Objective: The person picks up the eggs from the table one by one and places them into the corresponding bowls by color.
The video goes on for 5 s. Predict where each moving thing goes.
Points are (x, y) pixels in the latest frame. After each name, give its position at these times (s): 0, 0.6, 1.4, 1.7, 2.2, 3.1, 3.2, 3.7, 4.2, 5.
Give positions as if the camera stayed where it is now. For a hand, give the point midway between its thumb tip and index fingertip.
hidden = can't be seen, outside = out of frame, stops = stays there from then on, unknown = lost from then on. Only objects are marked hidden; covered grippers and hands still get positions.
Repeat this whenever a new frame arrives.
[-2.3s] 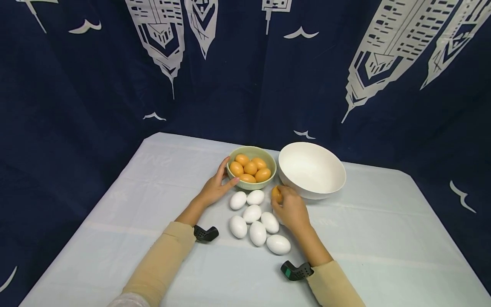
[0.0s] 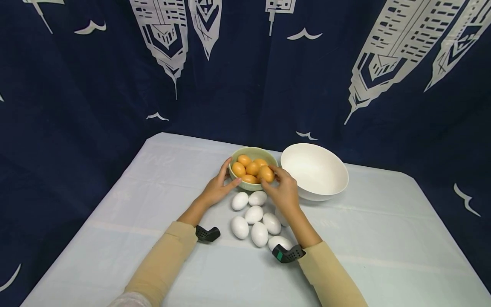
right hand: (271, 173) (265, 173) (269, 173) (275, 175) (294, 179) (340, 186) stops

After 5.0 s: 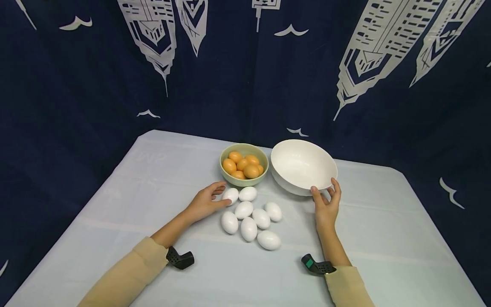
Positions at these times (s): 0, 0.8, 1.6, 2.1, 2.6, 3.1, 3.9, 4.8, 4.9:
white egg: (230, 196) (230, 197) (230, 187) (245, 179) (263, 169) (278, 162) (299, 167) (296, 177) (296, 177)
left hand: (234, 191) (238, 195) (238, 186) (253, 178) (272, 169) (288, 162) (308, 168) (305, 179) (306, 177)

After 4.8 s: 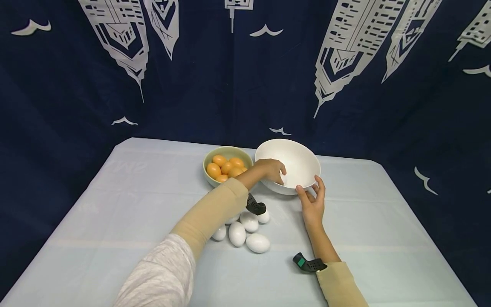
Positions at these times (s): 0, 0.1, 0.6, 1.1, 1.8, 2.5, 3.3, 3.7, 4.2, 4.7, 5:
white egg: (219, 233) (219, 233) (219, 233) (219, 233) (219, 233) (219, 233) (219, 233) (214, 230) (214, 229) (212, 229) (213, 222)
left hand: (289, 179) (290, 176) (290, 168) (273, 173) (252, 190) (223, 205) (225, 224) (225, 225) (223, 229) (222, 228) (222, 221)

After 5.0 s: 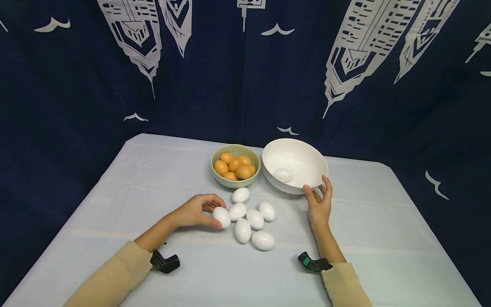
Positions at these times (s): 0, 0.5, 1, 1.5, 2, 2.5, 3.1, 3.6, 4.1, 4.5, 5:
white egg: (221, 217) (242, 205) (262, 189) (278, 176) (287, 173) (290, 174) (289, 178) stops
left hand: (229, 217) (249, 203) (269, 188) (285, 174) (295, 171) (299, 174) (297, 180) (295, 182) (296, 181) (299, 175) (298, 173)

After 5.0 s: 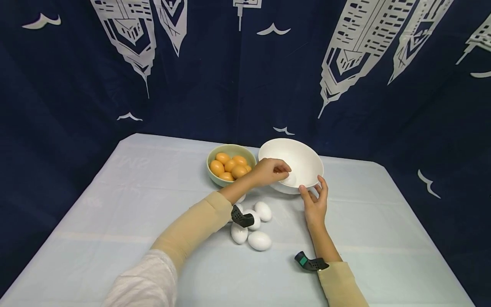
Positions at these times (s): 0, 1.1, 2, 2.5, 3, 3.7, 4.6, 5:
white egg: (234, 212) (234, 212) (234, 212) (233, 212) (234, 213) (234, 213) (234, 210) (242, 196)
left hand: (294, 173) (263, 189) (242, 208) (240, 211) (240, 213) (241, 213) (241, 209) (248, 196)

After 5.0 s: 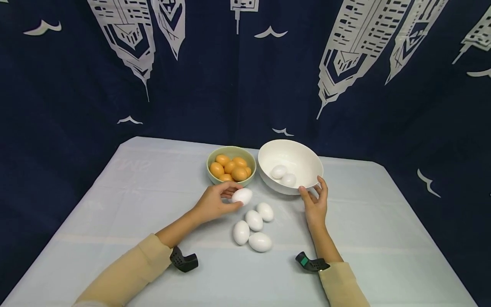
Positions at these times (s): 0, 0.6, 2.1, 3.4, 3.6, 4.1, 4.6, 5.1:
white egg: (242, 197) (255, 185) (273, 173) (282, 177) stops
left hand: (248, 197) (260, 185) (281, 173) (288, 176) (288, 178) (286, 179) (288, 173) (289, 166)

